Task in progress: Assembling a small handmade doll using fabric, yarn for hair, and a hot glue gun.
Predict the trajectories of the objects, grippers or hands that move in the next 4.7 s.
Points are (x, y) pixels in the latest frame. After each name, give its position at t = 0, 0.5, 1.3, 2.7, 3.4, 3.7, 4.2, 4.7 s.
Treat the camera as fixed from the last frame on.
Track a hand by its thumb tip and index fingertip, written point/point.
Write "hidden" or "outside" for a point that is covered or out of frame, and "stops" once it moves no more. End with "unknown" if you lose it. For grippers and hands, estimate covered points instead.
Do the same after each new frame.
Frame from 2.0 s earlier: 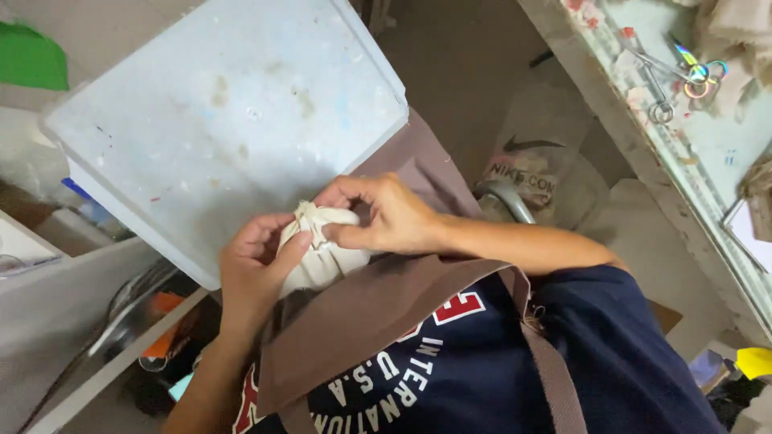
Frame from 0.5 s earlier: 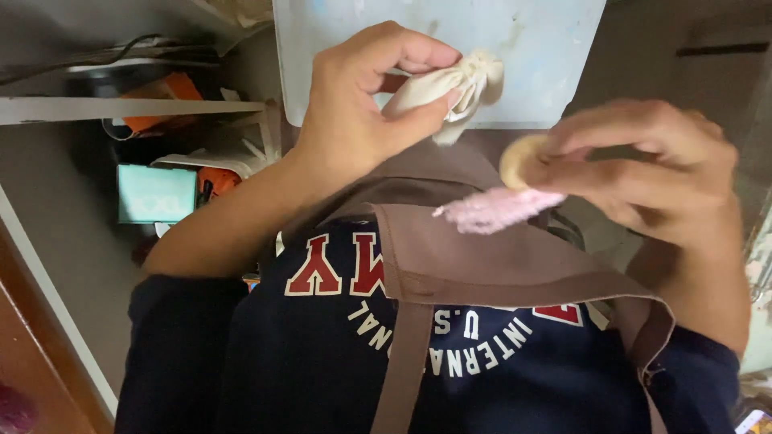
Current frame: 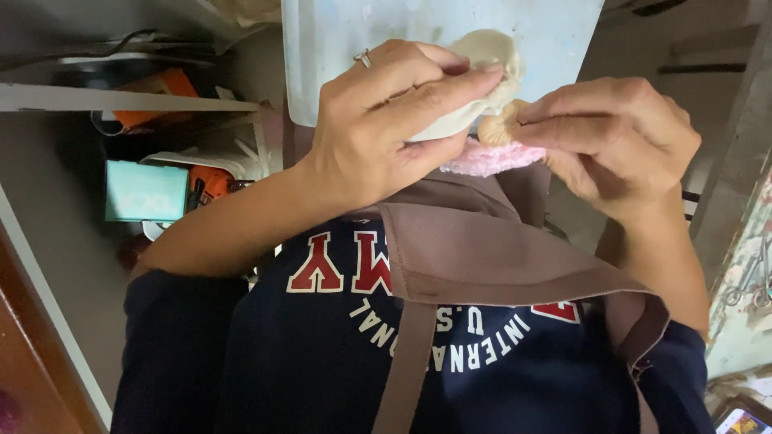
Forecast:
cream fabric doll dress with cord arms: (480, 80) (471, 55) (462, 44) (461, 147) (476, 167) (467, 168) (462, 171) (454, 175)
doll head with pink yarn hair: (497, 142) (500, 148) (492, 155) (488, 104) (478, 101) (476, 107) (470, 117) (459, 122)
left hand: (472, 92)/(489, 74) (502, 126)/(498, 94) (488, 122)/(506, 103) (486, 118)/(480, 88) (477, 116)/(467, 111) (473, 120)/(461, 113) (465, 129)/(447, 127) (459, 134)/(437, 133)
right hand: (535, 140)/(528, 129) (535, 142)/(536, 128) (518, 142)/(525, 143) (504, 102)/(519, 85) (533, 91)/(533, 86) (497, 119)/(525, 95) (536, 129)/(520, 107) (481, 130)/(493, 135)

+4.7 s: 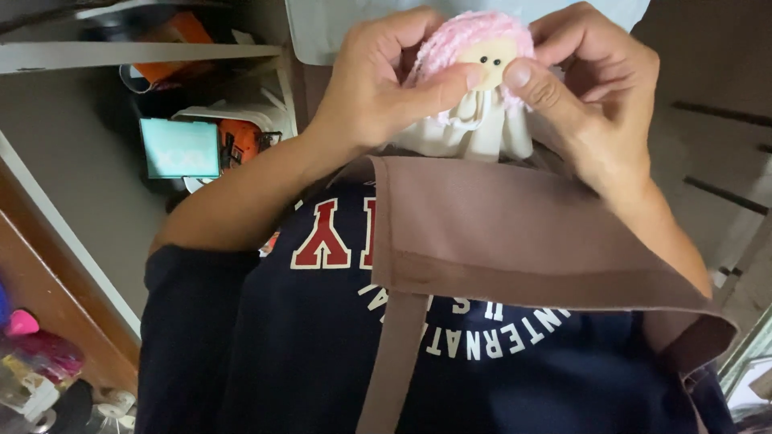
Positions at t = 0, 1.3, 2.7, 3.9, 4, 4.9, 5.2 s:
cream fabric doll dress with cord arms: (473, 130) (540, 72) (618, 41) (535, 96) (514, 111) (508, 118) (509, 121)
doll head with pink yarn hair: (480, 58) (468, 16) (473, 19) (494, 22) (513, 30) (558, 25) (563, 21)
left hand: (479, 75)/(451, 76) (485, 24)/(477, 14) (490, 35)/outside (499, 55)/outside (529, 67)/(488, 19) (505, 70)/(516, 3) (502, 56)/(492, 55)

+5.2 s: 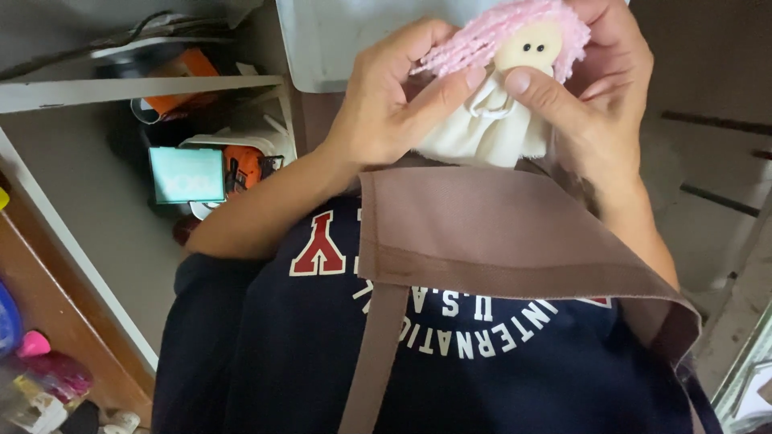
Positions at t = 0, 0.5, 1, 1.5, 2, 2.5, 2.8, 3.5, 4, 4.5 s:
cream fabric doll dress with cord arms: (485, 130) (470, 121) (484, 71) (595, 34) (574, 27) (527, 27) (489, 36) (470, 42) (471, 43) (482, 13)
doll head with pink yarn hair: (523, 41) (524, 35) (577, 15) (501, 102) (481, 91) (473, 94) (472, 151) (471, 151) (467, 152) (476, 143)
left hand: (473, 73)/(465, 72) (461, 53)/(468, 46) (434, 56)/(408, 2) (434, 48)/(438, 10) (477, 117)/(450, 9) (477, 142)/(457, 60) (476, 89)/(487, 99) (463, 114)/(472, 116) (457, 113)/(470, 115) (464, 105)/(478, 103)
right hand: (507, 74)/(545, 33) (504, 84)/(513, 44) (538, 53)/(577, 15) (562, 69)/(574, 87) (526, 62)/(546, 86) (526, 123)/(514, 89) (514, 130)/(502, 134) (526, 113)/(518, 148) (518, 117)/(516, 152) (515, 140)/(509, 131)

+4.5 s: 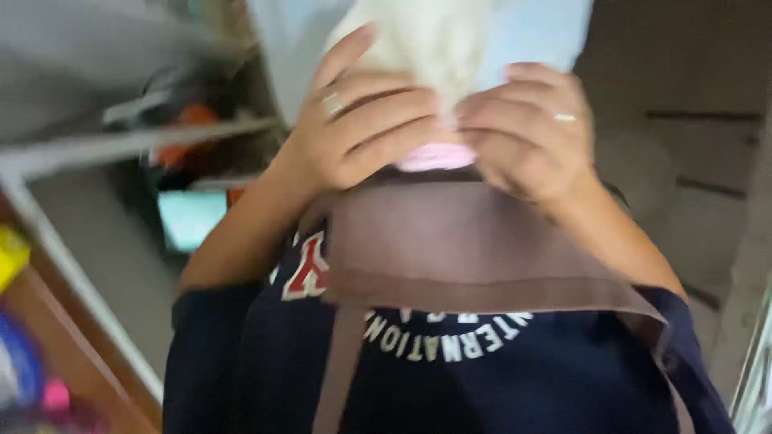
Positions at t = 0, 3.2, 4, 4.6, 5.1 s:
gathered cream fabric doll dress: hidden (517, 33) (445, 44) (461, 67) (469, 76)
left hand: (421, 122)/(433, 119) (447, 70)/(424, 13) (380, 32)/(406, 1) (434, 132)/(438, 77) (437, 129)/(441, 129)
right hand: (469, 146)/(464, 139) outside (480, 75)/(500, 23) (536, 57)/(543, 54) (542, 86)/(537, 82)

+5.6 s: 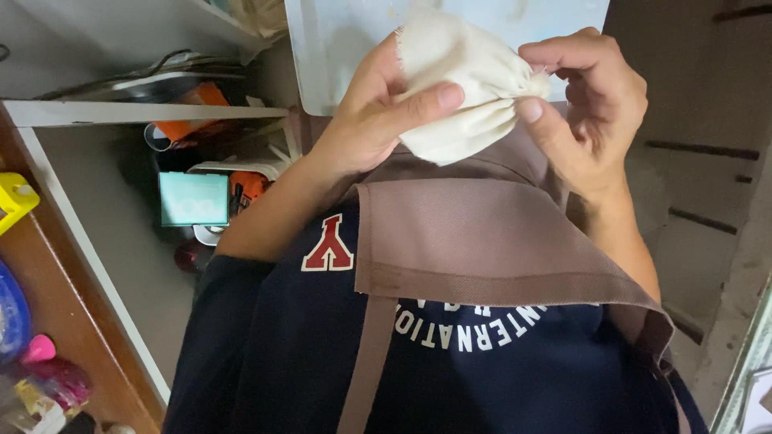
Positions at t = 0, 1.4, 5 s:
gathered cream fabric doll dress: (464, 87) (468, 68) hidden
left hand: (455, 88)/(472, 52) (479, 135)/(475, 91) (464, 58)/(477, 25)
right hand: (524, 100)/(529, 59) (536, 35)/(546, 38) unknown

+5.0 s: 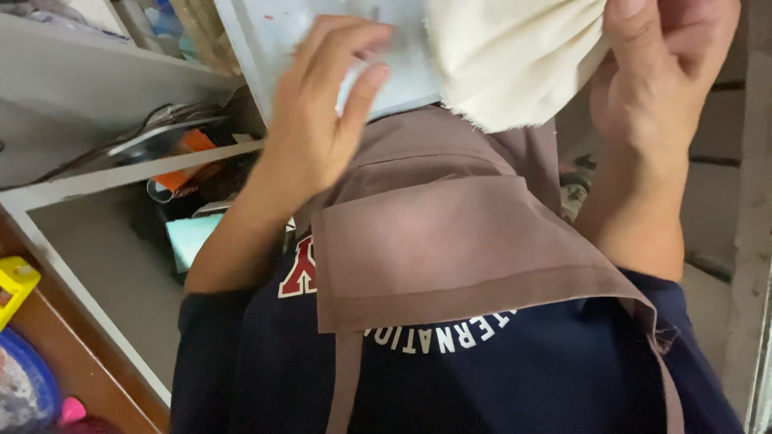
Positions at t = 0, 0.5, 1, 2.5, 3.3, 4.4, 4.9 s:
gathered cream fabric doll dress: hidden (584, 42) (478, 61) (442, 95) (429, 94) (429, 105) (432, 92)
left hand: (378, 70)/(383, 37) (307, 69)/(324, 86) (397, 94)/(372, 88) (408, 84)/(426, 78) (374, 70)/(411, 67) unknown

